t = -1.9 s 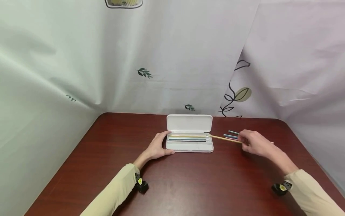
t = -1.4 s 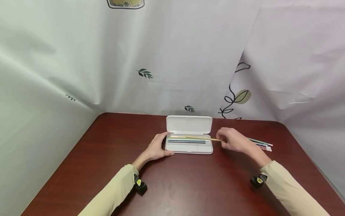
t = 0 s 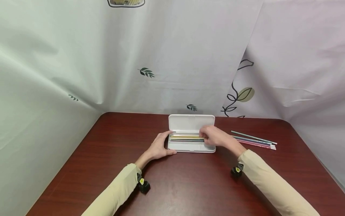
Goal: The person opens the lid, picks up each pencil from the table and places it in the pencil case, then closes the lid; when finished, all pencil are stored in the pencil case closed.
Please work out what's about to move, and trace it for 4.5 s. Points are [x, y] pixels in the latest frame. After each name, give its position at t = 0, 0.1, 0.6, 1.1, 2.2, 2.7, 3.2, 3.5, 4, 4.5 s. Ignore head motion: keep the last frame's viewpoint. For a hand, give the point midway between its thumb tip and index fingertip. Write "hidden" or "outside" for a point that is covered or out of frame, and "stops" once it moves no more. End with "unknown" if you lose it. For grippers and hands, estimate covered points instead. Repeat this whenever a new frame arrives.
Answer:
pink pencil: [257, 145] [257, 145] [257, 145] [257, 145] [249, 142] [249, 143] [247, 144] [243, 142] [233, 140] [222, 139]
right hand: [204, 139] [203, 139] [216, 133] [260, 147] [268, 150] [268, 151] [266, 151] [261, 150] [251, 148] [238, 145]

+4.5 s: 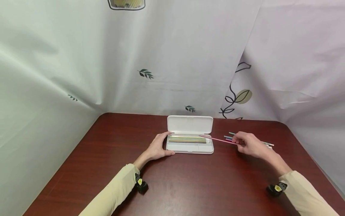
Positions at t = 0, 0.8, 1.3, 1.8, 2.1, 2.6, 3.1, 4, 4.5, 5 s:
pink pencil: [219, 140] [195, 138] [190, 140] stops
right hand: [235, 146] [210, 143] [205, 143] [204, 143] [204, 142] [236, 140] [262, 149] stops

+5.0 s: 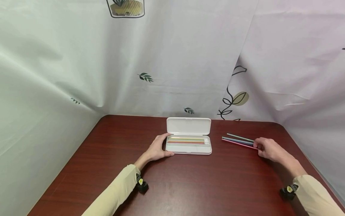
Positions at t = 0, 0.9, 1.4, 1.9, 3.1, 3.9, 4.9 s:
magenta pencil: [241, 144] [224, 140] [211, 139] [200, 139] [188, 140] stops
right hand: [258, 151] [241, 146] [226, 143] [216, 142] [201, 143] [212, 139] [261, 149]

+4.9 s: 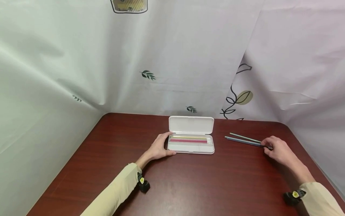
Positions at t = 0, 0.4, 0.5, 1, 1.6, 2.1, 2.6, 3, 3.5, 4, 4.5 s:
blue pencil: [245, 142] [245, 142] [245, 142] [245, 142] [245, 142] [244, 142] [237, 141] [231, 141] [222, 140] [212, 140] [203, 139]
right hand: [264, 149] [264, 149] [264, 149] [264, 149] [264, 149] [264, 150] [256, 149] [249, 147] [240, 145] [228, 144] [218, 142]

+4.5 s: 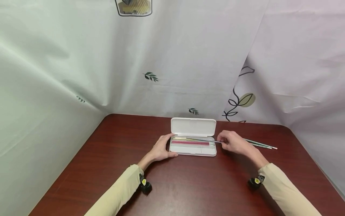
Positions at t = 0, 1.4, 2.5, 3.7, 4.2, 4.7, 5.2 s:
blue pencil: [205, 140] [192, 141] stops
right hand: [221, 144] [206, 144] [241, 144] [263, 149] [262, 150] stops

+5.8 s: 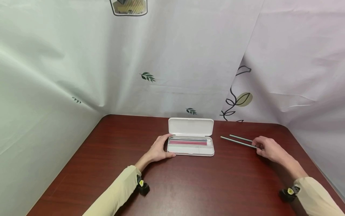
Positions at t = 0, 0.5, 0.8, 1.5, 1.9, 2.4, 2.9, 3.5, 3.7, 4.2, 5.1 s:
teal green pencil: [240, 143] [232, 141] [228, 141] [216, 140] [208, 140] [200, 139] [193, 139] [191, 139] stops
right hand: [256, 150] [248, 148] [244, 147] [232, 144] [226, 144] [217, 143] [210, 142] [204, 141] [203, 141] [201, 142] [247, 140]

